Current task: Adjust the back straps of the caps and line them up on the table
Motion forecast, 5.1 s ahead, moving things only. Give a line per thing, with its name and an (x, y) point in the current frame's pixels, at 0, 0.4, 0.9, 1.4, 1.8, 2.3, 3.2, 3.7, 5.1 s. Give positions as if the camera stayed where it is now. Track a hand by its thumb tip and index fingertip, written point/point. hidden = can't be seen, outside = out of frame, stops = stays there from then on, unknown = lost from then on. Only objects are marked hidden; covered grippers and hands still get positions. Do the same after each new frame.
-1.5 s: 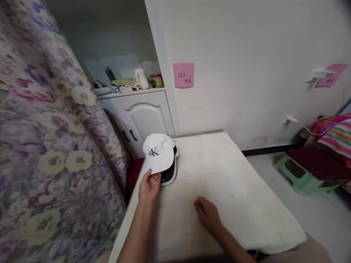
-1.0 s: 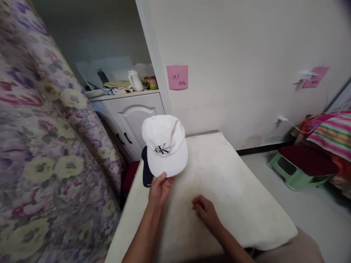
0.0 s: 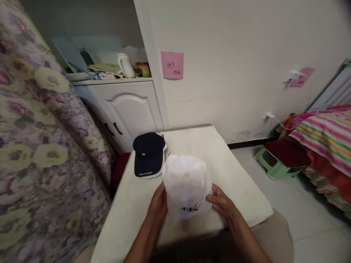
white CK cap: (186, 186) (196, 189) (198, 223) (204, 242) (200, 209) (205, 227) (205, 227) (203, 226) (205, 233)
left hand: (169, 182)/(171, 178) (170, 179)/(174, 172) (172, 200)/(174, 197) (183, 218)/(181, 222) (176, 176)/(176, 178) (185, 199)/(183, 207) (189, 205)/(189, 210) (184, 207)/(185, 210) (189, 210)/(189, 213)
right hand: (208, 199)/(199, 187) (222, 174)/(214, 170) (227, 202)/(217, 200) (236, 224)/(228, 222) (223, 179)/(221, 175) (220, 203)/(220, 205) (205, 195)/(210, 196) (197, 189)/(201, 197) (197, 204)/(198, 208)

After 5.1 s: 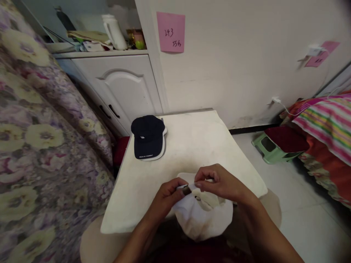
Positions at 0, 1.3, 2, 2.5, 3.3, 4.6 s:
left hand: (188, 190)/(188, 192) (190, 189)/(190, 192) (192, 189)/(190, 194) (192, 189)/(190, 194) (192, 187)/(191, 191) (195, 192)/(192, 193)

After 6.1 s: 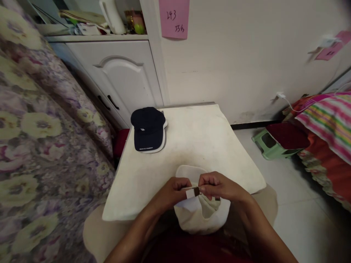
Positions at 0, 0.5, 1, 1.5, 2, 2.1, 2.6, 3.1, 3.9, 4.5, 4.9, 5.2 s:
white CK cap: (201, 205) (201, 205) (201, 205) (202, 205) (202, 205) (202, 205) (202, 205) (201, 204) (201, 202) (192, 212) (187, 202) (186, 196)
left hand: (197, 193)/(188, 197) (196, 192)/(189, 197) (191, 186)/(191, 197) (200, 195)/(191, 198) (201, 196)/(191, 200) (200, 196)/(190, 200) (193, 187)/(190, 199) (195, 189)/(188, 195) (183, 183)/(183, 186) (168, 181)/(173, 184) (166, 168)/(167, 171) (165, 165)/(169, 165)
right hand: (199, 191)/(204, 194) (199, 191)/(201, 194) (198, 189)/(201, 193) (195, 193)/(199, 194) (196, 195)/(201, 195) (196, 195)/(201, 196) (196, 197)/(199, 194) (198, 186)/(202, 190) (213, 189)/(211, 186) (206, 166)/(202, 164) (210, 174)/(203, 163) (206, 165)/(203, 156)

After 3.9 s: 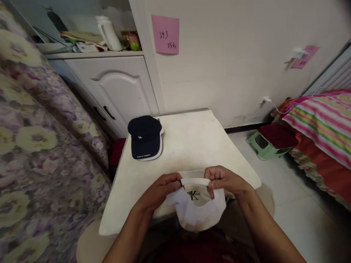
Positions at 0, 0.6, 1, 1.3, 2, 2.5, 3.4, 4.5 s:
white CK cap: (200, 202) (192, 214) (186, 206) (186, 200) (186, 183) (186, 183) (185, 185) (206, 123)
left hand: (181, 185)/(182, 189) (168, 183)/(173, 187) (165, 173)/(166, 175) (163, 171)/(168, 170) unknown
right hand: (210, 188)/(209, 187) (202, 167)/(199, 165) (207, 175)/(200, 165) (203, 166)/(200, 159) (205, 162)/(200, 158) (203, 169)/(201, 162) (204, 207)/(201, 208) (212, 137)/(215, 134)

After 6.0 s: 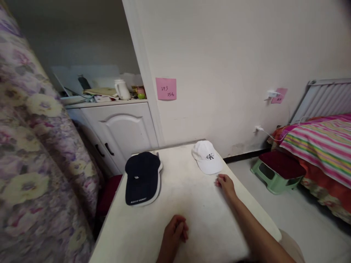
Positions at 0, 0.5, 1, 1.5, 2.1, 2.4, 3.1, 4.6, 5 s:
navy baseball cap: (142, 178) (142, 178) (142, 178) (141, 176) (143, 158) (171, 178) (195, 222) (188, 239) (189, 239)
left hand: (186, 219)/(186, 222) (152, 221)/(152, 217) (140, 213)/(138, 207) (136, 200)/(134, 198) (144, 178)/(140, 173) (170, 207)/(167, 195) (175, 230)/(177, 224) (163, 221)/(166, 214) (165, 223)/(167, 214)
right hand: (218, 173)/(218, 174) (185, 217)/(186, 219) (185, 217)/(186, 219) (185, 218)/(185, 220) (184, 215)/(184, 215) (197, 199)/(190, 199) (212, 204)/(208, 200) (208, 212)/(205, 212) (207, 214)/(206, 213)

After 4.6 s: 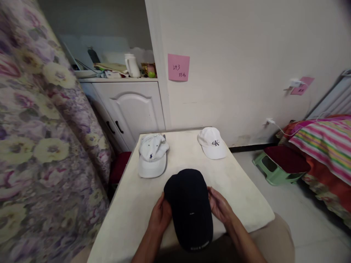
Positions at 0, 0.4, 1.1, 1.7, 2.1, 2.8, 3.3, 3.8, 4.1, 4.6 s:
navy baseball cap: (189, 207) (190, 207) (191, 206) (196, 197) outside outside (207, 213) (210, 250) (211, 256) (206, 258)
left hand: (168, 192)/(170, 187) (169, 193)/(171, 187) (170, 194)/(172, 189) (165, 181)/(168, 178) (180, 257)/(185, 248) outside (185, 185)/(183, 183) (192, 238)/(192, 237) (201, 251)/(201, 248) (210, 249)/(208, 249)
right hand: (209, 189)/(206, 189) (208, 190)/(206, 190) (210, 190)/(208, 189) (225, 179)/(220, 170) (245, 244)/(236, 236) outside (245, 193)/(243, 188) (234, 230)/(236, 231) (232, 239)/(232, 237) (210, 242)/(212, 241)

